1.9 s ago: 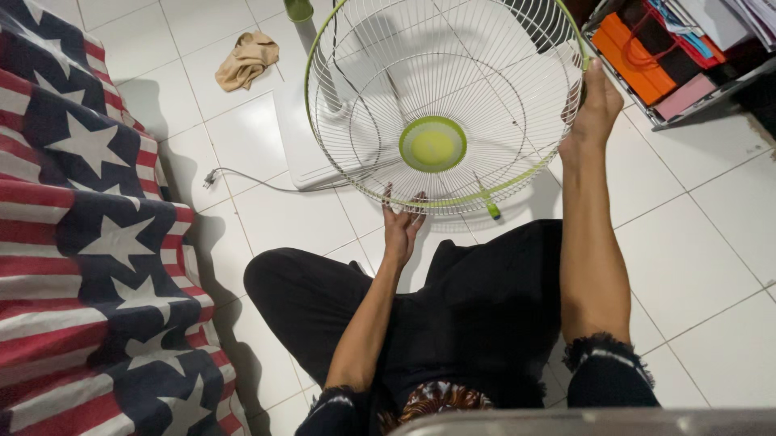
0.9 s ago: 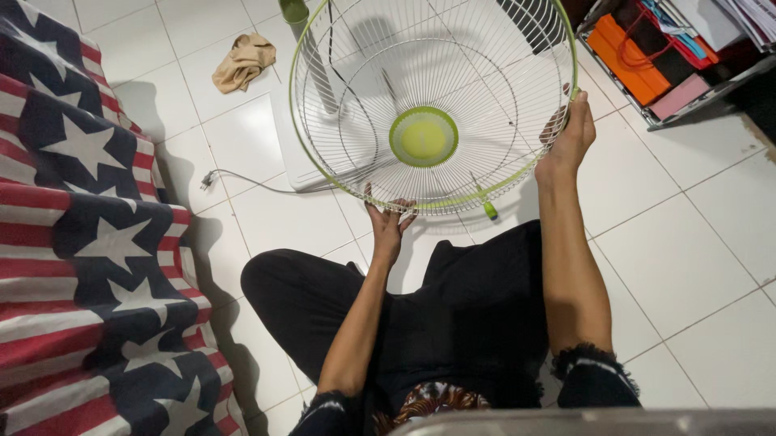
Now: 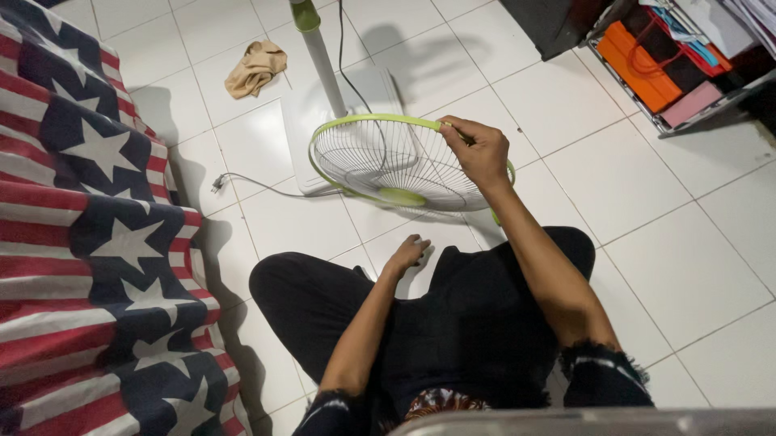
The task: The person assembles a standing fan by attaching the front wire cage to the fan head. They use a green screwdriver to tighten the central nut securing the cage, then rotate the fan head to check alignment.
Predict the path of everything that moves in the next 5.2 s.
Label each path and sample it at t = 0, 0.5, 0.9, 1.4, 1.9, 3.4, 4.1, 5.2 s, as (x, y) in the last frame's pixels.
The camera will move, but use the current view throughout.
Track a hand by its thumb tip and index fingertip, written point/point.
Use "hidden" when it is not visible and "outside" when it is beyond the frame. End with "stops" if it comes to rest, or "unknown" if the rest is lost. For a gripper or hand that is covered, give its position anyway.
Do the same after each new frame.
green plastic grille rim ring: (400, 119) (403, 134) (403, 127) (401, 127) (405, 127) (409, 127) (399, 131) (396, 129)
green screwdriver: (495, 217) (495, 217) (495, 217) hidden hidden (451, 140) (435, 128) (434, 126)
left hand: (431, 239)/(425, 237) (392, 132)/(383, 110) (391, 128)/(385, 126) (390, 131)/(389, 124) (381, 129)/(373, 125) stops
right hand: (442, 126)/(442, 116) (415, 132)/(416, 125) (410, 129)/(411, 123) (404, 130)/(405, 121) (429, 111)/(429, 88) (473, 147)/(471, 131) (456, 135)/(455, 121) (457, 132)/(455, 117)

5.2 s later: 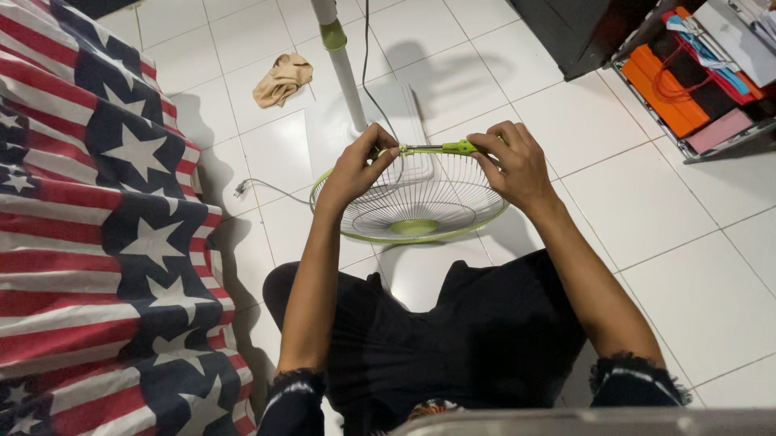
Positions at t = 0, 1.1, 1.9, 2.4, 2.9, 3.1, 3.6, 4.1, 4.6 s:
green screwdriver: (452, 148) (468, 147) (465, 147) stops
right hand: (475, 155)/(473, 141) (470, 156)/(474, 143) (468, 160)/(473, 139) (466, 164)/(473, 150) (462, 154)/(472, 150) (465, 162)/(472, 143) (457, 166)/(469, 143) (458, 165)/(469, 141) (459, 153)/(459, 147)

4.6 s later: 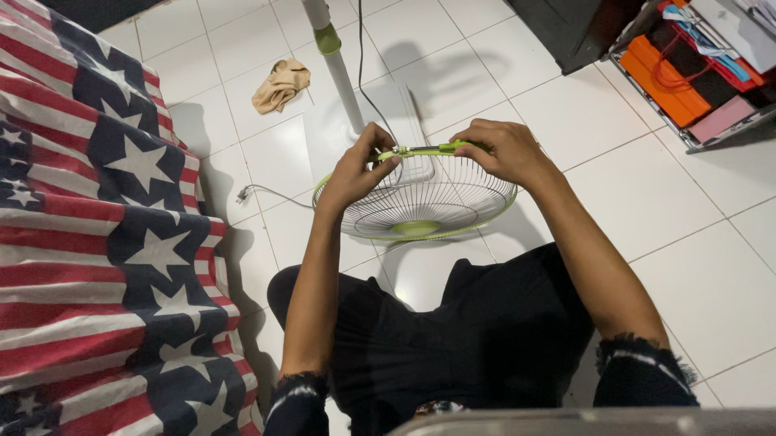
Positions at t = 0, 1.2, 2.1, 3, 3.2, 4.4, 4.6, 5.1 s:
green plastic grille rim ring: (416, 151) (418, 157) (419, 159) (420, 160) (420, 157) (412, 125) (413, 127) (411, 116)
green screwdriver: (455, 147) (458, 152) (459, 154) (468, 157) (469, 153) (501, 245) stops
left hand: (399, 159)/(387, 150) (398, 163)/(391, 153) (400, 163)/(403, 151) (396, 167)/(381, 166) (397, 163)/(381, 163) (377, 127)/(361, 142) (378, 128)/(362, 143) (354, 141)/(350, 133)
right hand: (454, 153)/(454, 147) (453, 163)/(457, 151) (455, 164)/(459, 149) (462, 170)/(474, 163) (461, 167)/(474, 160) (514, 164)/(517, 151) (456, 136)/(475, 102) (425, 123)/(453, 141)

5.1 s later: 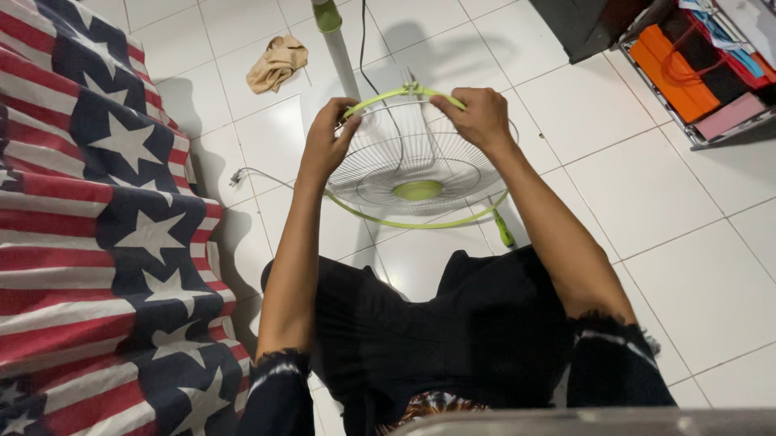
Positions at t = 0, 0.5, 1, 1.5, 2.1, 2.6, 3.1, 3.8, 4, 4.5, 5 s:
white wire fan grille with green hub: (417, 167) (430, 163) (437, 174) (427, 185) (421, 183) (422, 189) (473, 206) (458, 230) (457, 232) (453, 228) (430, 206)
green plastic grille rim ring: (416, 91) (457, 50) (454, 65) (411, 95) (418, 112) (423, 90) (406, 79) (415, 101) stops
left hand: (356, 115)/(353, 107) (299, 161)/(311, 153) (325, 133)/(321, 115) (394, 131)/(383, 136) (385, 127)/(378, 135) (379, 124)/(369, 122) (357, 112)/(356, 110) (377, 131)/(374, 125) (378, 134)/(374, 128) (382, 136)/(380, 132) (371, 125)/(376, 121)
right hand: (430, 99)/(458, 119) (508, 71)/(523, 110) (501, 81)/(516, 118) (450, 109)/(473, 138) (432, 111)/(458, 105) (407, 144)/(430, 121) (524, 182)/(548, 191) (501, 224)/(525, 226) (496, 224)/(521, 227) (484, 220)/(512, 223) (438, 162)/(465, 173)

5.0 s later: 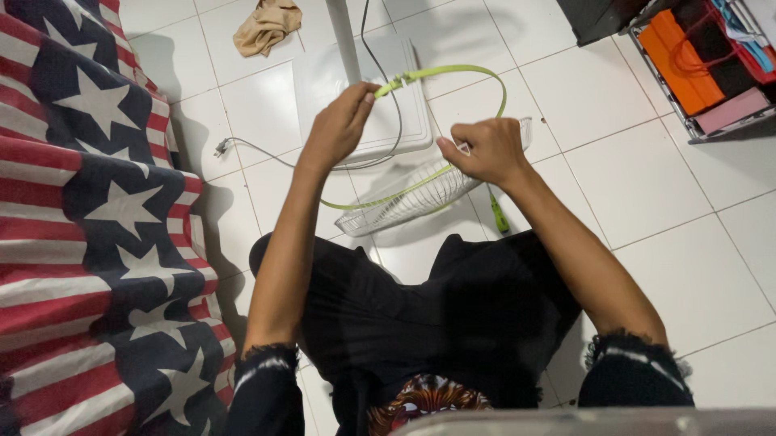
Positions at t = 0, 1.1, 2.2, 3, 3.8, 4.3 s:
white wire fan grille with green hub: (430, 188) (411, 147) (416, 144) (417, 143) (409, 145) (410, 144)
green plastic grille rim ring: (421, 74) (397, 49) (417, 51) (425, 53) (412, 62) (411, 67)
left hand: (371, 96)/(376, 92) (350, 64)/(368, 69) (368, 78)/(382, 74) (371, 81)/(379, 82) (354, 87)/(361, 92) (347, 88)/(355, 95)
right hand: (442, 141)/(469, 153) (401, 71)/(430, 81) (411, 64)/(428, 71) (430, 54)/(436, 70) (462, 50)/(464, 34) (462, 74)/(460, 73)

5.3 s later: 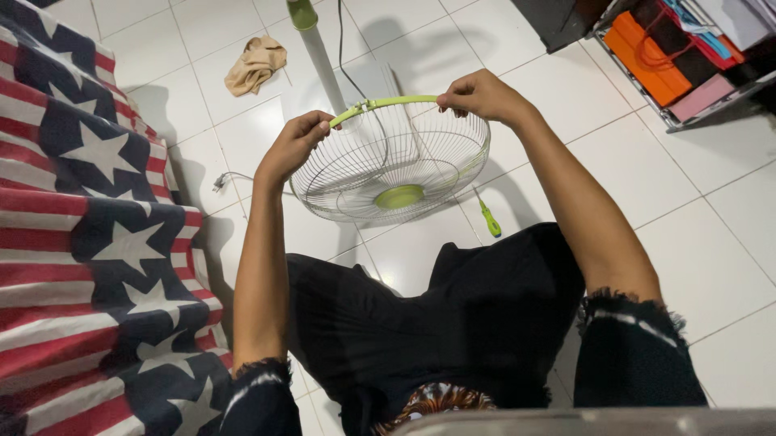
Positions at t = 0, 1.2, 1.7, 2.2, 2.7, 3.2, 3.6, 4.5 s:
white wire fan grille with green hub: (393, 171) (379, 171) (377, 171) (375, 170) (383, 175) (381, 175) (389, 173) (418, 157)
green plastic grille rim ring: (387, 102) (380, 101) (379, 101) (373, 95) (370, 110) (365, 108) (370, 101) (447, 87)
left hand: (329, 124)/(337, 128) (306, 127)/(314, 132) (303, 127)/(311, 132) (297, 126)/(306, 130) (307, 131)/(314, 134) (312, 126)/(312, 100) (401, 118)/(392, 75) (427, 131)/(391, 69)
right hand: (440, 103)/(444, 110) (474, 136)/(470, 139) (474, 149)/(469, 146) (470, 152)/(466, 140) (391, 158)/(397, 96) (381, 155)/(384, 94) (391, 140)/(399, 74) (468, 176)/(466, 163)

